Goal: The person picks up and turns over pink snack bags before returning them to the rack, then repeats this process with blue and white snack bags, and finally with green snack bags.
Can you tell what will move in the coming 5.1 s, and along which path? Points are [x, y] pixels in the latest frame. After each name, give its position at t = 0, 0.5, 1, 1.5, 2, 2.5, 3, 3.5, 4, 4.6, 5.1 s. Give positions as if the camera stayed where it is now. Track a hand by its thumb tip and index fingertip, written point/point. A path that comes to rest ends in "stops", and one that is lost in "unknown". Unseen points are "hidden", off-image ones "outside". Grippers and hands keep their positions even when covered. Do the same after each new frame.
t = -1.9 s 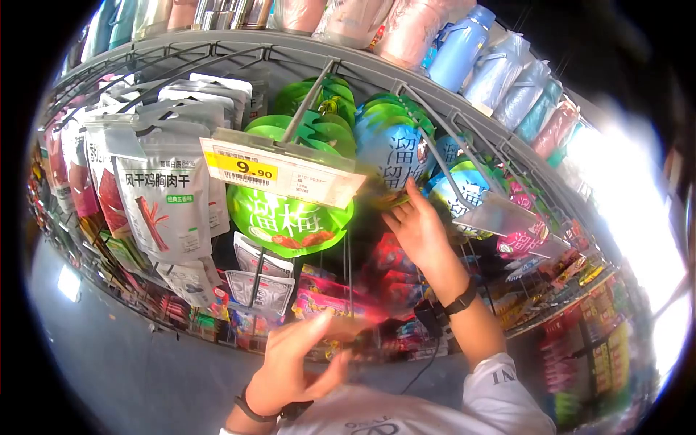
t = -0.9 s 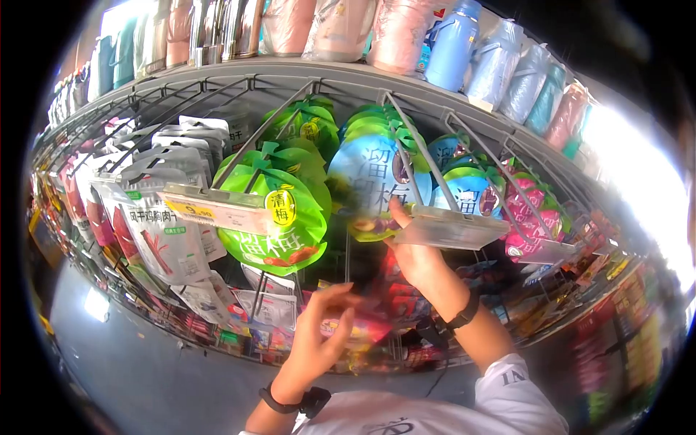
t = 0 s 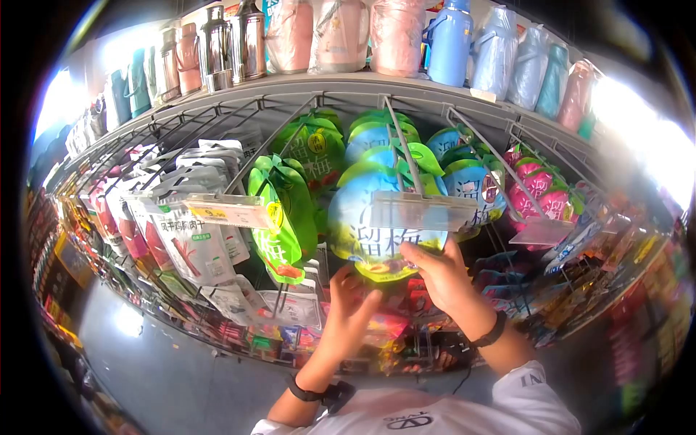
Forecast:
blue plum snack bag with green leaf top: [387, 215] [392, 254] [388, 287] [366, 314] [361, 313] [403, 308] [459, 305] [452, 298] [461, 299] [460, 305] [498, 323]
blue plum snack bag with small white sticker and cat face on the back: hidden [395, 194] [404, 228] [397, 262] [449, 283] [512, 295] [516, 297] [519, 286] [525, 298] [542, 287] [551, 289]
left hand: [375, 296]/[355, 266] [375, 306]/[338, 270] [369, 332]/[355, 296] [338, 342]/[332, 305] [328, 324]/[333, 304] [391, 347]/[381, 319] [488, 354]/[475, 327] [487, 350]/[478, 330] [466, 342]/[453, 323] [455, 343]/[453, 321] [469, 343]/[487, 331]
right hand: [408, 249]/[409, 222] [417, 294]/[423, 256] [407, 330]/[417, 282] [426, 338]/[418, 295] [470, 305]/[471, 298] [534, 312]/[533, 302] [537, 316]/[538, 299] [520, 338]/[542, 299] [518, 343]/[534, 307] [557, 316]/[553, 298] [560, 323]/[561, 301]

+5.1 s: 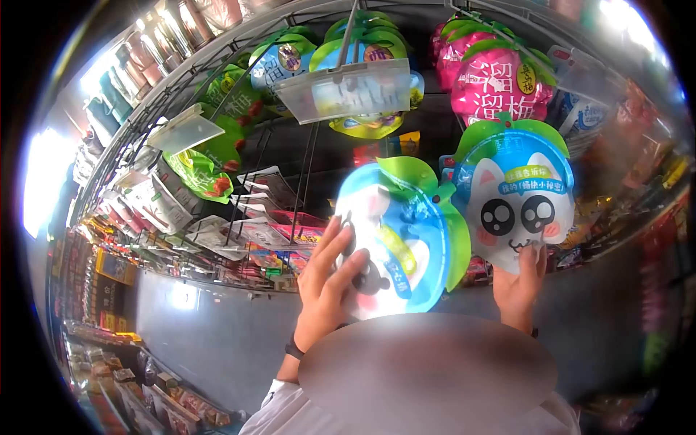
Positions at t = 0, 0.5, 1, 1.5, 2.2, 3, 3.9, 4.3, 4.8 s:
blue plum snack bag with green leaf top: [398, 239] [375, 226] [376, 230] [375, 230] [369, 220] [361, 219] [373, 227] [372, 224] [324, 237]
blue plum snack bag with small white sticker and cat face on the back: [513, 196] [519, 200] [524, 200] [518, 202] [505, 202] [511, 200] [508, 229] [516, 201] [450, 185]
left hand: [362, 263]/[361, 250] [350, 256]/[356, 246] [349, 257]/[360, 250] [349, 261]/[358, 250] [354, 261]/[349, 242] [333, 253]/[329, 236] [352, 252]/[358, 234] [329, 250]/[349, 231] [307, 277]/[314, 245]
right hand: [526, 250]/[535, 215] [513, 258]/[537, 228] [511, 261]/[520, 247] [507, 262]/[518, 245] [511, 257]/[528, 224] [512, 254]/[524, 228] [511, 272]/[533, 260] [515, 249]/[534, 223] [471, 233]/[481, 198]

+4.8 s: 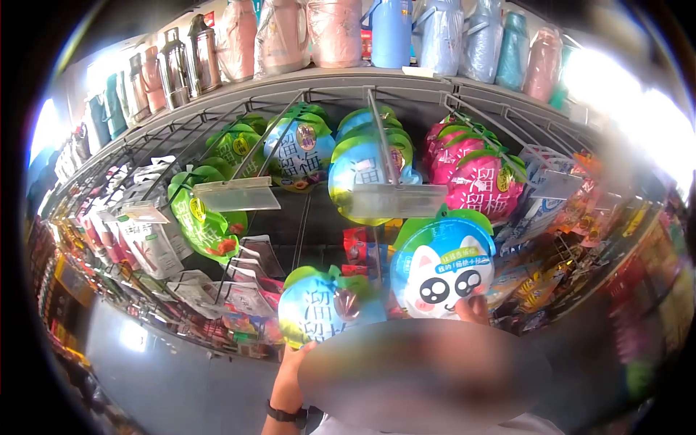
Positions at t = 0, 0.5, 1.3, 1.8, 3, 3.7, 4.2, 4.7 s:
blue plum snack bag with green leaf top: [329, 308] [277, 315] [286, 312] [289, 320] [407, 299] [407, 295] [382, 274] [382, 245]
blue plum snack bag with small white sticker and cat face on the back: [444, 268] [389, 268] [385, 238] [372, 202] [379, 186] stops
left hand: [316, 342]/[317, 315] [266, 342]/[277, 314] [282, 341]/[284, 315] [282, 355]/[273, 321] [397, 316]/[385, 301] [402, 322]/[387, 300] [384, 302]/[371, 282] [356, 288]/[350, 272]
right hand: [459, 304]/[465, 276] [410, 305]/[415, 271] [410, 270]/[410, 263] [393, 231]/[392, 224] [432, 313]/[446, 272] [433, 302]/[431, 284] [413, 309]/[413, 290] [413, 278]/[414, 262]

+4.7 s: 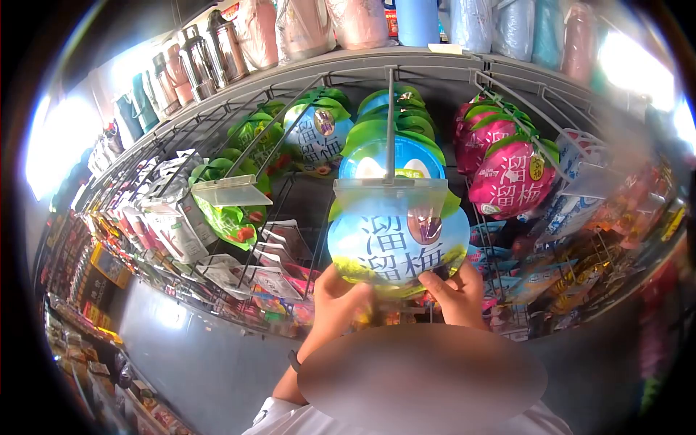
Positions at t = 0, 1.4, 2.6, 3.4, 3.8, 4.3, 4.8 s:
blue plum snack bag with green leaf top: [398, 237] [401, 207] [360, 186] stops
blue plum snack bag with purple oval label: [316, 130] [316, 130] [316, 130] [313, 131] [320, 135] [314, 140] [308, 148]
left hand: [366, 282]/[361, 265] [360, 244]/[363, 254] [286, 282]/[284, 275] [266, 284]/[265, 279] [262, 285]/[261, 280] [271, 285]/[271, 281] [268, 289]/[268, 286]
right hand: [425, 276]/[428, 258] [422, 247]/[424, 228] [303, 258]/[307, 236] [326, 156]/[323, 166] [341, 155]/[332, 160] [336, 159]/[331, 167] [321, 167]/[326, 161]

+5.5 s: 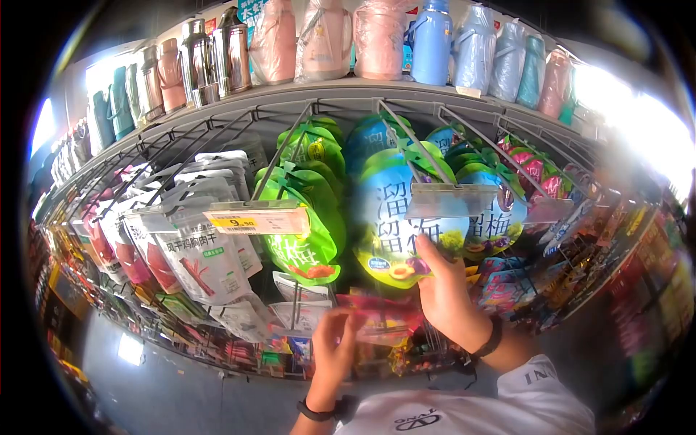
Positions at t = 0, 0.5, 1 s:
blue plum snack bag with purple oval label: [411, 221] [429, 250] [421, 271]
blue plum snack bag with green leaf top: hidden [413, 192] [429, 215]
left hand: [353, 318]/[351, 313] [405, 324]/[378, 277] [407, 323]/[372, 284]
right hand: [421, 247]/[421, 230] [436, 294]/[448, 268] [428, 330]/[451, 281]

